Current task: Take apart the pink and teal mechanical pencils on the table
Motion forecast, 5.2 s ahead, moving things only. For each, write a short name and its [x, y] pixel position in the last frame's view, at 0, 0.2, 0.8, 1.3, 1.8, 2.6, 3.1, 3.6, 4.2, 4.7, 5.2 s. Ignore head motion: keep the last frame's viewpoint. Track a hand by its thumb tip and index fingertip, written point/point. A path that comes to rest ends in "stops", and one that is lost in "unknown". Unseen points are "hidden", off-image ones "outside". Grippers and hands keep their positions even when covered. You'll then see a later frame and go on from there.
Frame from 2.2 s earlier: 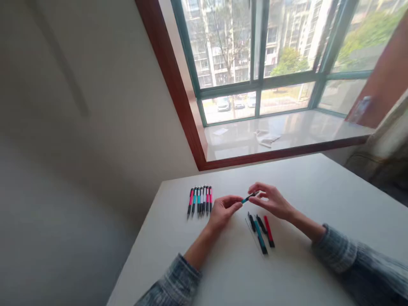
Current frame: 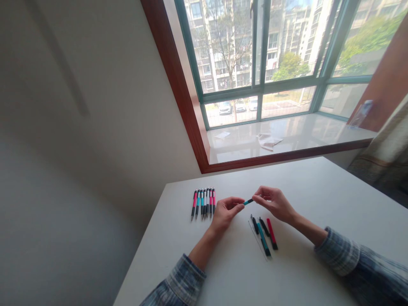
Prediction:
teal pen with black grip: [246, 202] [246, 202] [246, 194] [239, 195] [222, 206] [218, 196] stops
black pen grip section: [255, 224] [255, 224] [255, 224] [255, 224] [255, 224] [255, 224] [255, 224] [256, 225] [251, 210] [241, 201] [234, 199]
right hand: [253, 197]/[255, 202] [253, 197]/[256, 202] [261, 188]/[260, 188] [250, 201]/[247, 198] [225, 222]/[222, 224] [225, 214]/[220, 218] [255, 203]/[255, 204] [258, 235]/[241, 201] [252, 219]/[242, 191] [247, 214]/[242, 196] [252, 216]/[253, 217]

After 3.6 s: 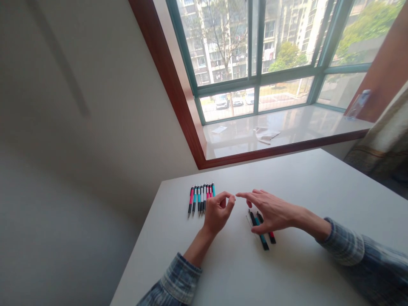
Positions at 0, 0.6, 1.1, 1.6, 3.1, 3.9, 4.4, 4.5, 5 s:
black pen grip section: [252, 219] [247, 205] [237, 196] [230, 195] [237, 201] stops
left hand: [234, 197]/[234, 205] [238, 199]/[238, 202] [242, 200]/[239, 200] [234, 196]/[234, 195] [241, 203]/[241, 202] stops
right hand: [254, 230]/[237, 197] [249, 214]/[238, 187] [243, 210]/[237, 192] [248, 211]/[250, 212] [247, 201]/[245, 200] [248, 199]/[250, 204] [247, 202]/[250, 205] [247, 201]/[251, 207] [248, 200]/[249, 204]

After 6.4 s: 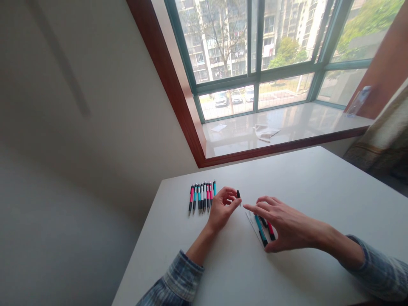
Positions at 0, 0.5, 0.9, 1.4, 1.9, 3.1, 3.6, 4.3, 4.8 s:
teal pen barrel with black clip: [261, 231] [246, 208] [248, 208] [249, 209] [248, 208] [242, 202] [244, 207] [248, 213] [244, 205]
black pen grip section: [238, 195] [237, 196] [241, 197] hidden hidden [235, 194] [241, 198] [247, 204] [241, 197]
left hand: [243, 200]/[238, 196] [243, 201]/[239, 195] [245, 201]/[243, 194] [248, 203]/[247, 197] [246, 201]/[246, 197] [242, 199]/[240, 194] [247, 203]/[245, 198] [254, 209]/[252, 204] [247, 203]/[246, 197]
right hand: [271, 250]/[244, 206] [251, 220]/[238, 191] [253, 219]/[242, 191] [252, 220]/[241, 194] [251, 218]/[240, 195] [255, 222]/[255, 224] [257, 197]/[256, 198] [257, 201]/[254, 202] [256, 201]/[257, 203]

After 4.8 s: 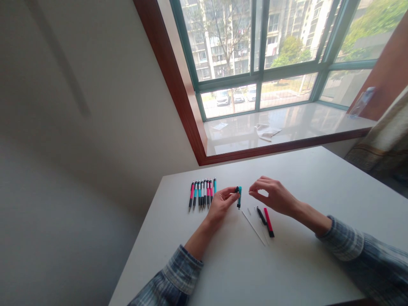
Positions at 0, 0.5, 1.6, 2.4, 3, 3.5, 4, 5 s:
teal pen barrel with black clip: [239, 197] [231, 185] [233, 191] [241, 201] [235, 191] [236, 193] [239, 199] [242, 199]
black pen grip section: [237, 190] [226, 179] [230, 185] [242, 195] [232, 187] [234, 187] [239, 193] [242, 196]
thin white pen refill: [254, 228] [250, 225] [245, 188] [250, 187] [237, 178] [238, 177] [247, 185] [251, 189]
left hand: [242, 194]/[242, 190] [231, 182]/[230, 178] [236, 189]/[234, 183] [247, 199]/[246, 195] [239, 190]/[237, 186] [239, 191]/[238, 186] [244, 197]/[243, 193] [246, 200]/[245, 196]
right hand: [251, 194]/[251, 195] [247, 226]/[248, 224] [249, 192]/[243, 192] [253, 186]/[252, 185] [250, 215]/[248, 209] [250, 204]/[248, 201] [254, 184]/[254, 183] [261, 180]/[261, 172]

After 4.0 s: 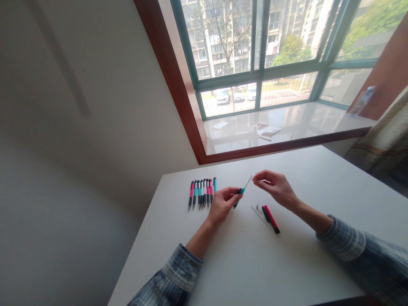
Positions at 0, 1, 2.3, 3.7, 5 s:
teal pen barrel with black clip: [239, 197] [242, 198] [242, 200] [247, 206] [240, 196]
black pen grip section: [239, 191] [242, 194] [242, 195] [249, 198] [259, 181]
thin white pen refill: [247, 183] [252, 187] [251, 187] [259, 192] [241, 184]
left hand: [244, 195]/[243, 192] [246, 199]/[245, 195] [247, 199]/[246, 194] [254, 204]/[255, 200] [243, 195]/[241, 191]
right hand: [255, 182]/[255, 181] [261, 178]/[261, 171] [257, 183]/[256, 176] [249, 201]/[248, 199] [257, 184]/[254, 177]

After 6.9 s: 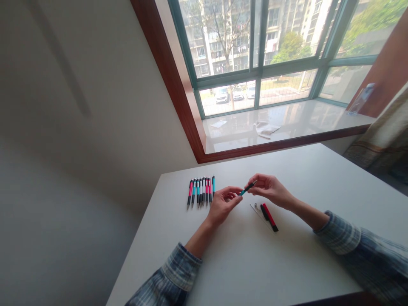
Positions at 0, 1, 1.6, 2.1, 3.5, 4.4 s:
teal pen barrel with black clip: [242, 194] [235, 196] [235, 196] [235, 196] [235, 187] [215, 191]
black pen grip section: [249, 186] [247, 189] [246, 192] [245, 192] [245, 183] [221, 199]
left hand: [244, 197]/[244, 192] [240, 196]/[241, 192] [241, 196]/[241, 194] [241, 197]/[241, 194] [229, 185]/[231, 185] [204, 181]/[212, 186]
right hand: [250, 190]/[250, 187] [250, 190]/[251, 190] [250, 190]/[252, 194] [250, 191]/[251, 192] [252, 184]/[250, 182] [224, 206]/[230, 210]

